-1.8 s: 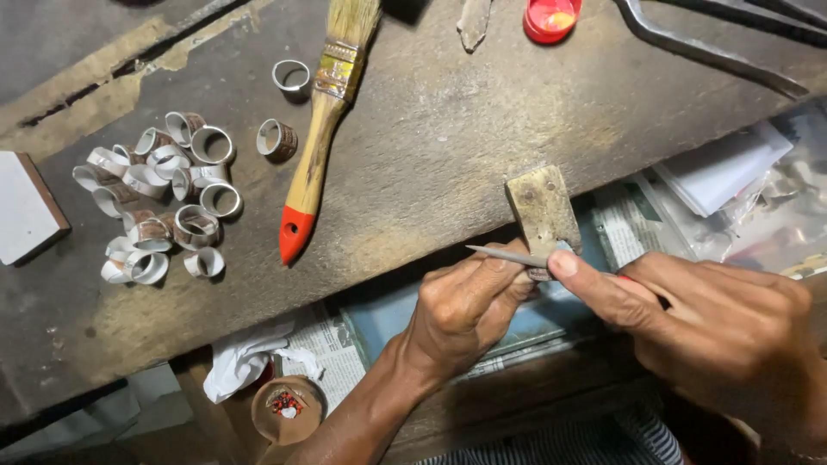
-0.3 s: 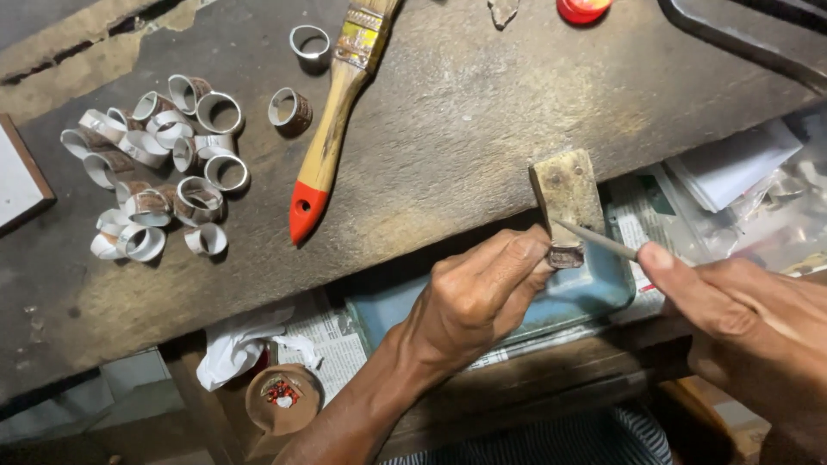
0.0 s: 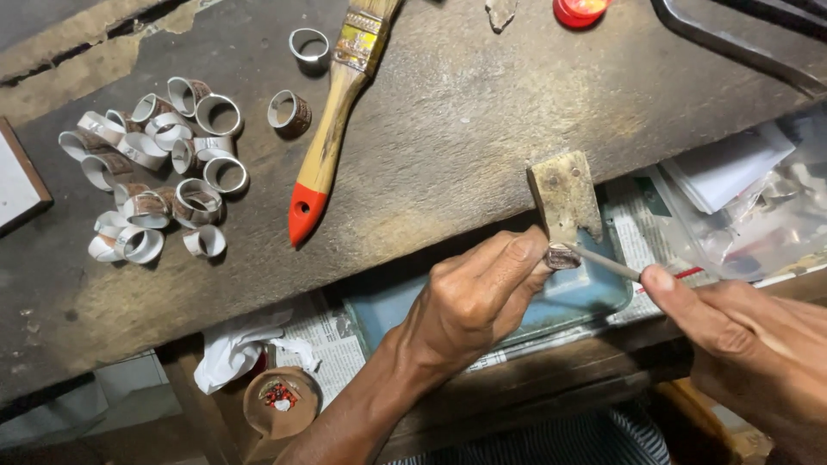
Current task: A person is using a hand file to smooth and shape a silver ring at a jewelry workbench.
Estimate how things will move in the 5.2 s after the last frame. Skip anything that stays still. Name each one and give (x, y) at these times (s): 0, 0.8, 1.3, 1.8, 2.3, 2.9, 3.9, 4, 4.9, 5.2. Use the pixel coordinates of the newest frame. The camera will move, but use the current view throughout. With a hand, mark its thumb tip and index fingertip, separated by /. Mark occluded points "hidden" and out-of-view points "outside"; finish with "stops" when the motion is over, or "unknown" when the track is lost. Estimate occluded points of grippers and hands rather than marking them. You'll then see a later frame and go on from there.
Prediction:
red-handled needle file: (637, 275) (614, 245) (621, 294) (641, 276) (618, 278) (627, 281) (588, 296) (595, 296) (580, 279) (579, 277)
silver ring with square face: (563, 257) (561, 255) (581, 308) (594, 283) (572, 285) (433, 285) (463, 262) (491, 284) (535, 288) (535, 289)
left hand: (543, 260)/(552, 241) (546, 263)/(546, 260) (571, 324)/(599, 303) (567, 328)/(580, 264) (564, 319)/(566, 269) (425, 287)/(411, 259) (469, 284)/(461, 249) (489, 308)/(500, 274) (530, 303)/(553, 268) (532, 305)/(549, 277)
right hand: (685, 367)/(657, 278) (652, 271)/(635, 234) (612, 308)/(615, 297) (619, 289)/(619, 298) (604, 290)/(599, 294) (619, 294)/(605, 282) (580, 297)/(569, 287) (584, 300)/(578, 282) (564, 301)/(578, 276) (566, 298)/(580, 277)

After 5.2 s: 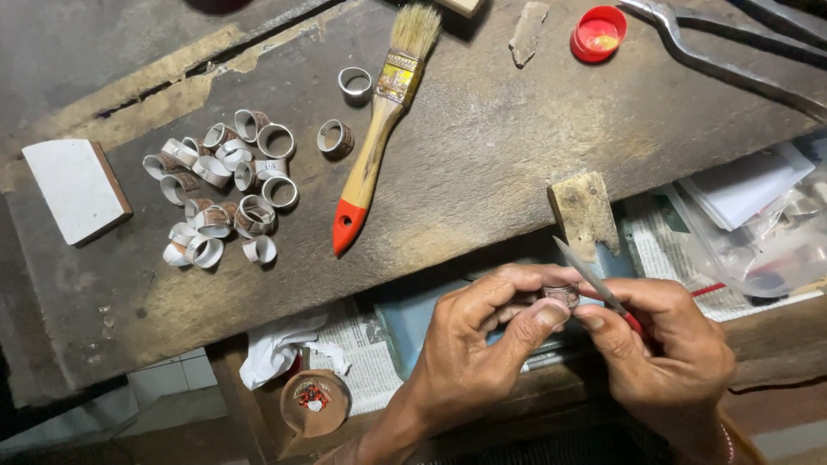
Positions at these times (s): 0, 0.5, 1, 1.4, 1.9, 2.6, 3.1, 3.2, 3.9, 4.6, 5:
red-handled needle file: (602, 289) (649, 294) (616, 293) (613, 295) (612, 298) (603, 306) (613, 297) (612, 296) (636, 295) (629, 282) (621, 282)
silver ring with square face: (560, 298) (557, 289) (563, 295) (562, 298) (567, 298) (572, 302) (567, 299) (566, 298) (560, 292) (581, 271) (580, 272)
left hand: (557, 311)/(573, 287) (551, 304)/(575, 270) (553, 310)/(576, 272) (552, 307)/(566, 275) (551, 303)/(566, 273) (565, 330)/(569, 289) (562, 324)/(574, 281) (562, 323)/(574, 280) (572, 311)/(555, 282) (586, 280)/(573, 263) (575, 273)/(576, 263)
right hand: (590, 309)/(603, 289) (634, 303)/(637, 283) (603, 303)/(608, 283) (594, 305)/(604, 290) (586, 311)/(608, 298) (593, 316)/(596, 305) (606, 308)/(603, 293) (604, 310)/(602, 292) (650, 307)/(625, 287) (647, 298)/(646, 274) (682, 292)/(635, 288)

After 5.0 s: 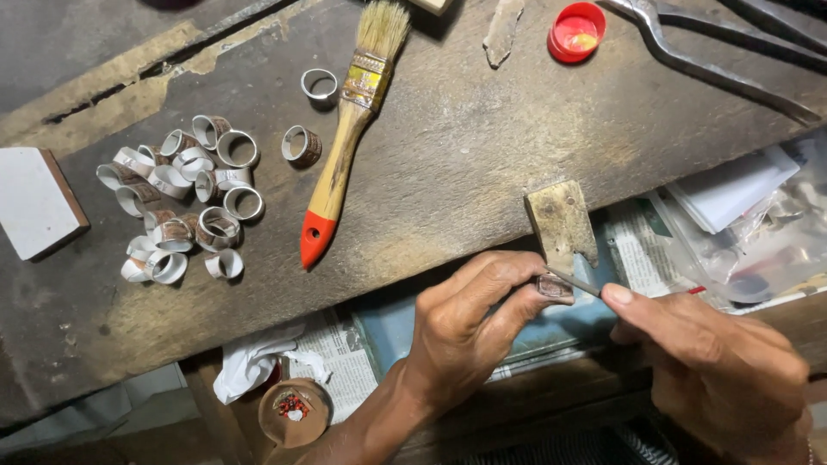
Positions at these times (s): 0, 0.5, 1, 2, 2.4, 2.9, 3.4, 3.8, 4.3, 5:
red-handled needle file: (598, 293) (577, 288) (593, 293) (592, 287) (580, 287) (568, 275) (597, 295) (596, 293) (575, 276) (587, 286)
right hand: (659, 304)/(612, 300) (674, 340)/(601, 290) (698, 353)/(613, 293) (663, 344)/(600, 287) (638, 409)/(591, 294) (644, 295)/(580, 279) (669, 366)/(609, 303) (690, 334)/(613, 296) (669, 304)/(588, 277) (695, 343)/(599, 292)

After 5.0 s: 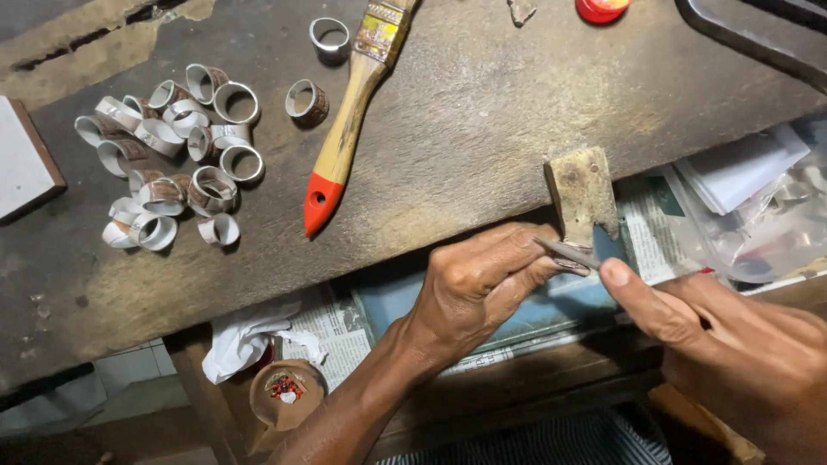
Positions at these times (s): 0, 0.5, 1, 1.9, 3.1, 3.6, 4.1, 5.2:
red-handled needle file: (598, 265) (572, 250) (572, 248) (598, 259) (618, 277) (631, 275) (633, 277) (616, 295)
silver ring with square face: (572, 262) (564, 261) (566, 259) (566, 261) (581, 271) (593, 282) (602, 292) (590, 299)
left hand: (558, 268)/(570, 250) (556, 267)/(561, 250) (558, 264)/(563, 247) (556, 265)/(566, 253) (574, 280)/(580, 269) (598, 318)/(609, 305) (602, 319)/(607, 289) (593, 331)/(604, 291)
right hand: (706, 323)/(615, 269) (640, 279)/(577, 251) (639, 279)/(582, 245) (672, 355)/(612, 267) (612, 289)/(624, 266) (628, 280)/(632, 269) (634, 281)/(628, 271) (618, 299)/(612, 298)

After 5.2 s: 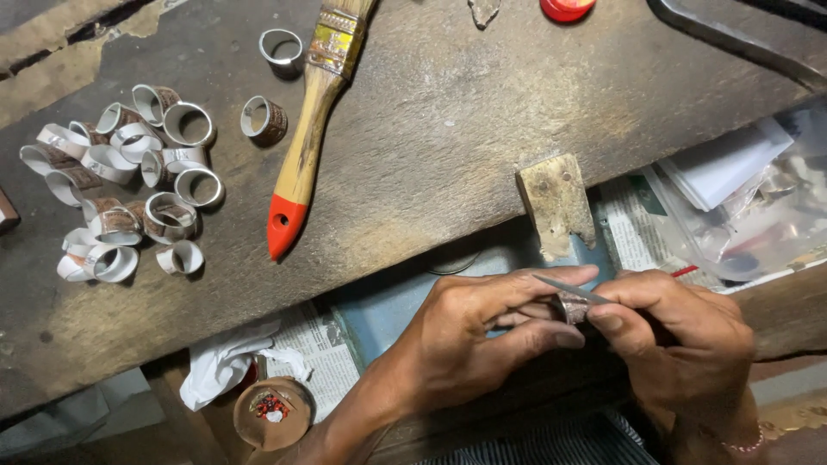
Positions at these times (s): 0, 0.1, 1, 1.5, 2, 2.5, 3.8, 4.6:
red-handled needle file: (601, 300) (600, 301) (579, 280) (602, 289) (588, 269) (573, 272) (574, 272) (589, 285)
silver ring with square face: (574, 307) (571, 314) (557, 278) (554, 275) stops
left hand: (575, 344)/(586, 301) (578, 352)/(587, 296) (556, 276)/(548, 258) (556, 282)/(571, 279) (549, 279)/(571, 279) (548, 280)/(556, 264) (547, 282)/(548, 261) (543, 283)/(539, 260)
right hand: (603, 304)/(598, 303) (603, 307)/(598, 306) (640, 301)/(601, 287) (660, 303)/(615, 291) (673, 296)/(603, 269) (673, 306)/(592, 274) (629, 315)/(590, 271) (676, 420)/(607, 290)

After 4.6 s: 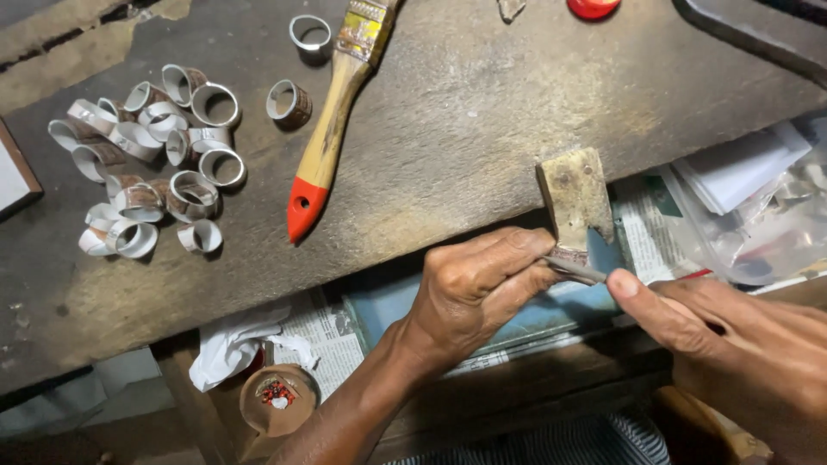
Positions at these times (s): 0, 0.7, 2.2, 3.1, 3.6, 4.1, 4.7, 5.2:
red-handled needle file: (603, 278) (601, 269) (663, 236) (668, 239) (665, 165) (662, 81) (599, 143) (599, 143)
silver ring with square face: (569, 262) (574, 258) (569, 262) (574, 342) hidden hidden hidden (554, 334)
left hand: (559, 273)/(555, 251) (561, 269)/(563, 245) (580, 275)/(590, 272) (552, 349)/(581, 340) (571, 362)/(594, 333) (575, 373)/(614, 336) (532, 350)/(569, 311) (548, 360)/(585, 342)
right hand: (687, 413)/(622, 282) (698, 326)/(625, 266) (636, 259)/(645, 206) (667, 267)/(672, 198) unknown

